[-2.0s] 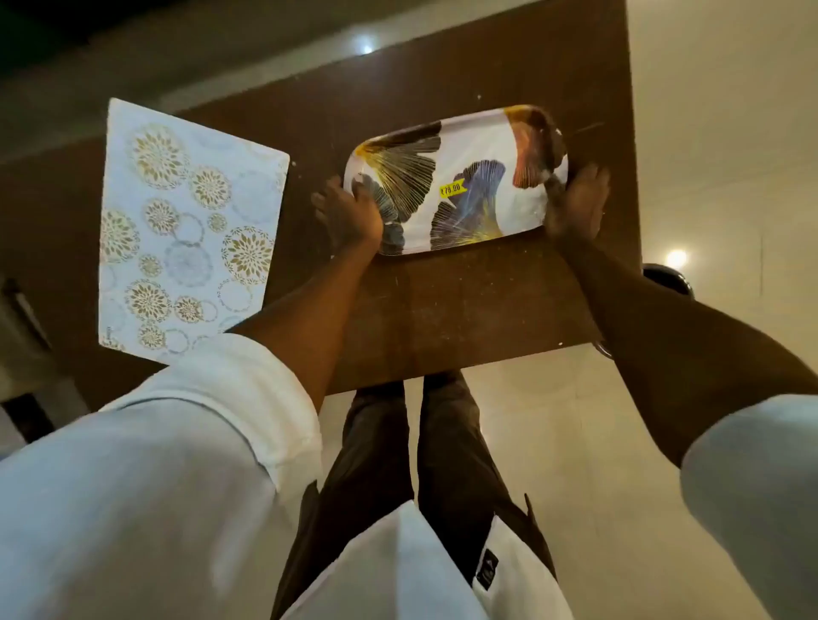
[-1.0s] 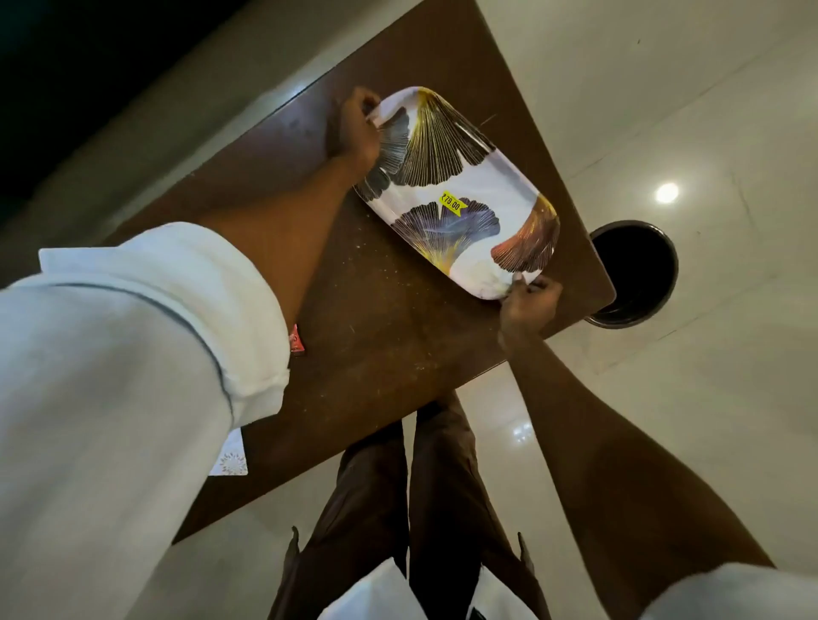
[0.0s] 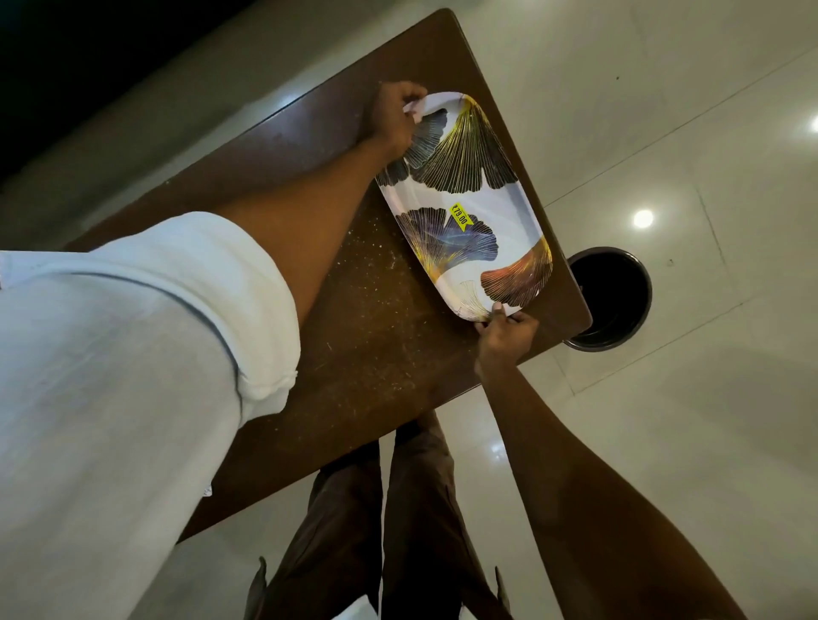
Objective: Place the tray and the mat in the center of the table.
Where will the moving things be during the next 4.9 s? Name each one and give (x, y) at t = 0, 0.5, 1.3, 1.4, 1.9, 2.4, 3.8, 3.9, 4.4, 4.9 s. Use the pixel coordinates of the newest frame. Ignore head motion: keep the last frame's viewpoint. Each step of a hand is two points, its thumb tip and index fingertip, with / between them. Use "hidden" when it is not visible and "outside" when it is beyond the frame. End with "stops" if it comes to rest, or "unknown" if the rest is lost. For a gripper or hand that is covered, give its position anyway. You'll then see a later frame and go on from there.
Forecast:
white placemat with gold circles: (61, 376) (61, 376) (61, 376) (61, 376) (61, 376) (61, 376) (118, 376) (129, 373) (172, 374) (185, 370)
small red candy wrapper: (269, 357) (269, 357) (330, 348) (384, 346) (488, 338) (485, 344) stops
left hand: (411, 121)/(416, 101) (291, 200)/(290, 189) (328, 360)/(330, 348) (370, 357)/(375, 345) (474, 353)/(477, 341) (300, 370)/(289, 355) (138, 401)/(86, 378) (147, 400)/(96, 374) (179, 410)/(127, 382) (184, 415)/(131, 387)
right hand: (497, 307)/(512, 314) (488, 305)/(489, 326) (345, 358)/(347, 352) (389, 354)/(395, 350) (492, 351)/(497, 346) (376, 345)/(390, 337) (210, 342)/(227, 293) (224, 348)/(245, 299) (256, 352)/(274, 307) (271, 358)/(275, 312)

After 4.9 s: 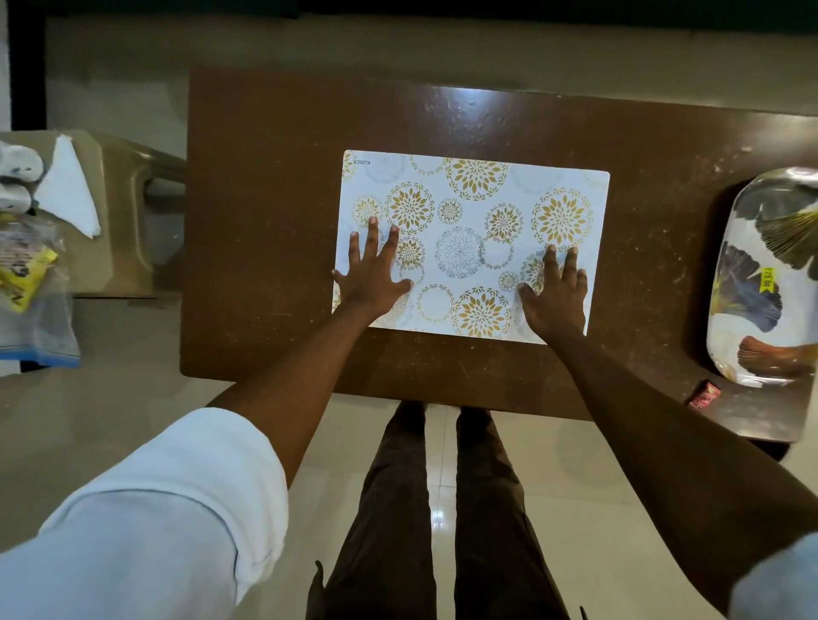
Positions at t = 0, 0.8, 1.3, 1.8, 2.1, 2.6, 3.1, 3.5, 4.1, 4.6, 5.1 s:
leaf-patterned serving tray: (768, 277) (768, 277) (768, 277) (768, 277) (768, 283) (759, 281) (684, 209) (516, 194) (473, 247) stops
white placemat with gold circles: (468, 245) (469, 249) (470, 265) stops
left hand: (416, 282)/(393, 229) (416, 280)/(393, 229) (570, 190)/(547, 155) (772, 226)/(766, 196) (802, 216)/(802, 192) (803, 189)/(787, 167) (649, 103)/(625, 103) (417, 146)/(405, 149) (380, 221)/(368, 224) (374, 224)/(360, 228) (380, 224)/(366, 227)
right hand: (521, 285)/(552, 252) (523, 286)/(553, 255) (698, 310)/(700, 320) (783, 388)/(779, 404) (768, 390)/(755, 400) (759, 385)/(769, 388) (754, 298)/(764, 296) (627, 224)/(629, 220) (572, 256)/(577, 246) (562, 261)/(570, 252) (568, 263)/(576, 254)

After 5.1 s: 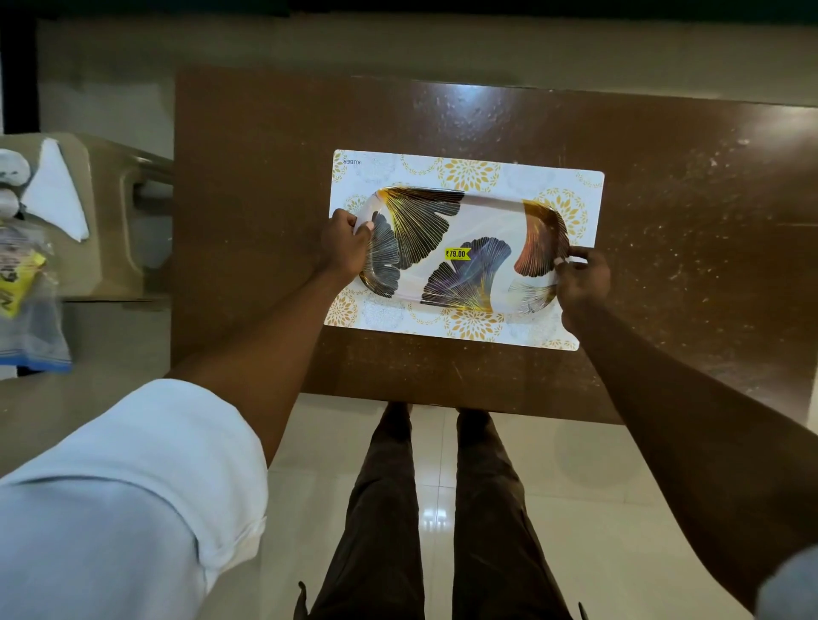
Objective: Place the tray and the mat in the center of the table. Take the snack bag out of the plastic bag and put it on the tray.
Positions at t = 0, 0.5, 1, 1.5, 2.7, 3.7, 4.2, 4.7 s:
clear zip bag with blue seal: (31, 299) (31, 299) (31, 299) (31, 299) (31, 299) outside outside hidden
yellow Zoff snack packet: (18, 279) (18, 279) (18, 279) (18, 279) (18, 279) (18, 279) outside outside
left hand: (369, 223)/(356, 227) (368, 224)/(354, 229) (351, 215)/(326, 209) unknown
right hand: (560, 261)/(569, 252) (560, 258)/(568, 250) (556, 217)/(585, 213) unknown

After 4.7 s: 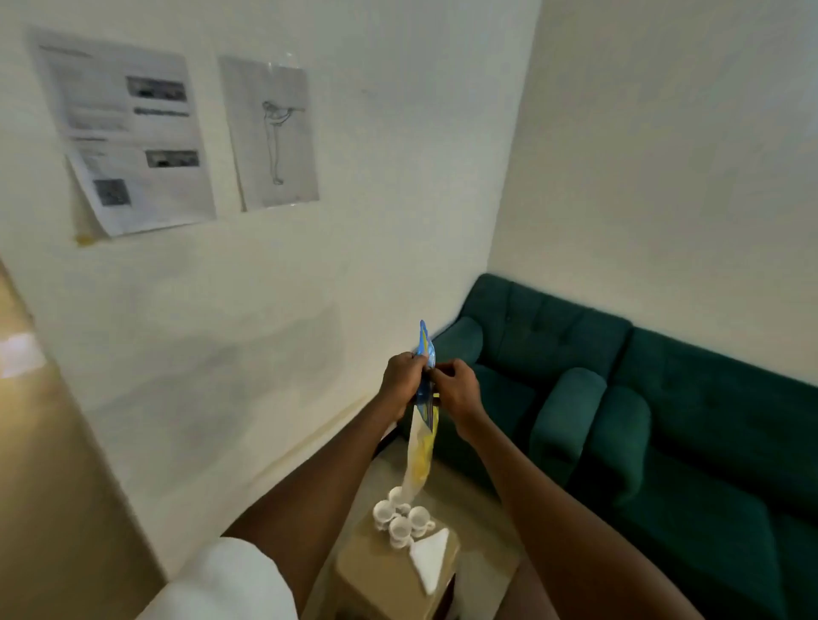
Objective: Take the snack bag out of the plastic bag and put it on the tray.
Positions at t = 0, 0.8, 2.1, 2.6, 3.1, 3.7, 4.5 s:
clear zip bag with blue seal: (422, 422) outside outside outside outside outside outside
yellow Zoff snack packet: (423, 450) outside outside outside outside outside outside
yellow Zoff snack packet: (421, 467) outside outside outside outside outside outside
left hand: (432, 360)/(436, 369) outside outside outside outside outside outside
right hand: (435, 370)/(441, 373) outside outside outside outside outside outside

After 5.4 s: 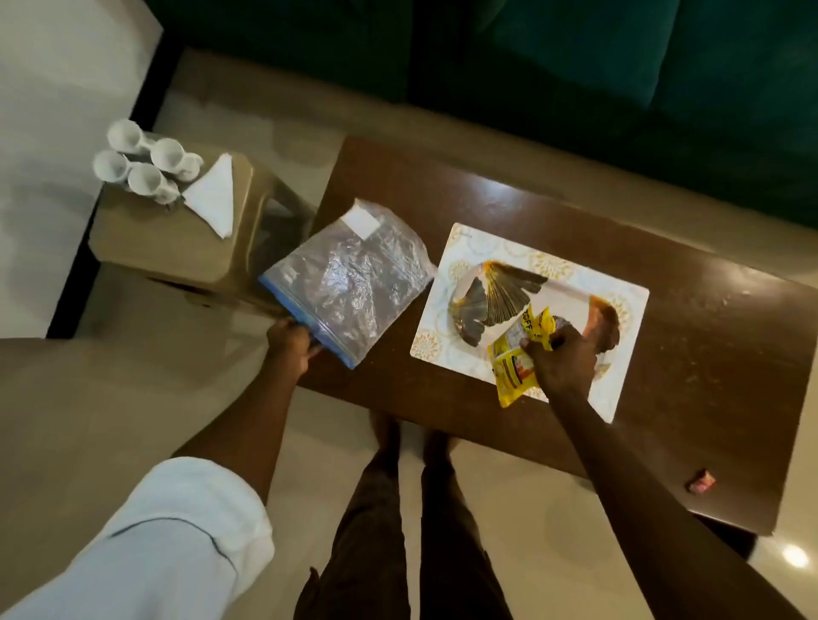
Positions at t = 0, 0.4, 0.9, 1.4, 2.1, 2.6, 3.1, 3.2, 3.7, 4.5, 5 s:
yellow Zoff snack packet: (530, 335) (537, 298) (516, 289) (507, 286) (505, 297) (510, 287) stops
yellow Zoff snack packet: (514, 371) (524, 344) (511, 322) (489, 326) (489, 338) (491, 335) stops
left hand: (313, 329)/(314, 323) (389, 334)/(387, 339) (485, 284)/(489, 291) (467, 305)/(466, 296) (470, 332)/(465, 317) (490, 288)/(485, 280) (468, 282)/(470, 284) (464, 292)/(466, 297) (458, 327)/(458, 310) (464, 301)/(466, 295) (450, 310)/(458, 299)
right hand: (524, 339)/(541, 344) (532, 303)/(548, 304) (488, 290)/(494, 290) (527, 296)/(539, 305) (524, 309)/(525, 323) (538, 300)/(537, 297) (542, 310)/(536, 318) (541, 326)/(533, 331) (515, 334)/(522, 330) (520, 338)/(525, 332) (532, 339)/(534, 334)

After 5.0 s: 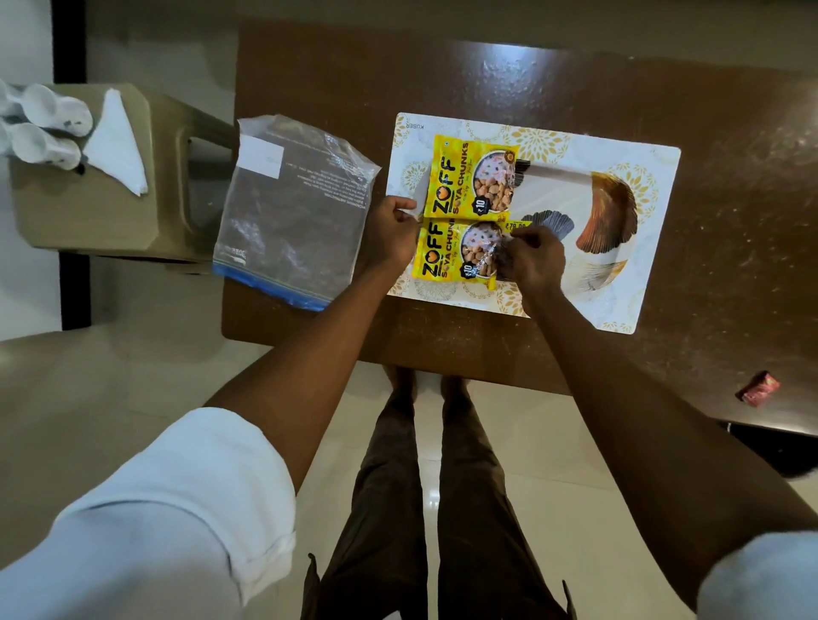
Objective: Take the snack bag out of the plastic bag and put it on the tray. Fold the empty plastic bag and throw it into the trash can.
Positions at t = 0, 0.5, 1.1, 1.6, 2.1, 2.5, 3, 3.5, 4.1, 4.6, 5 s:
clear zip bag with blue seal: (295, 212) (295, 212) (293, 221) (320, 196) outside hidden hidden hidden hidden hidden hidden
yellow Zoff snack packet: (458, 252) (441, 248) (441, 248) (441, 248) (441, 248) hidden hidden hidden hidden hidden hidden
left hand: (403, 228)/(412, 213) (300, 197)/(301, 188) (240, 181)/(246, 203) (230, 161)/(244, 177) unknown
right hand: (513, 245)/(516, 239) (353, 209)/(366, 224) (334, 210)/(359, 234) (418, 167)/(410, 179) unknown

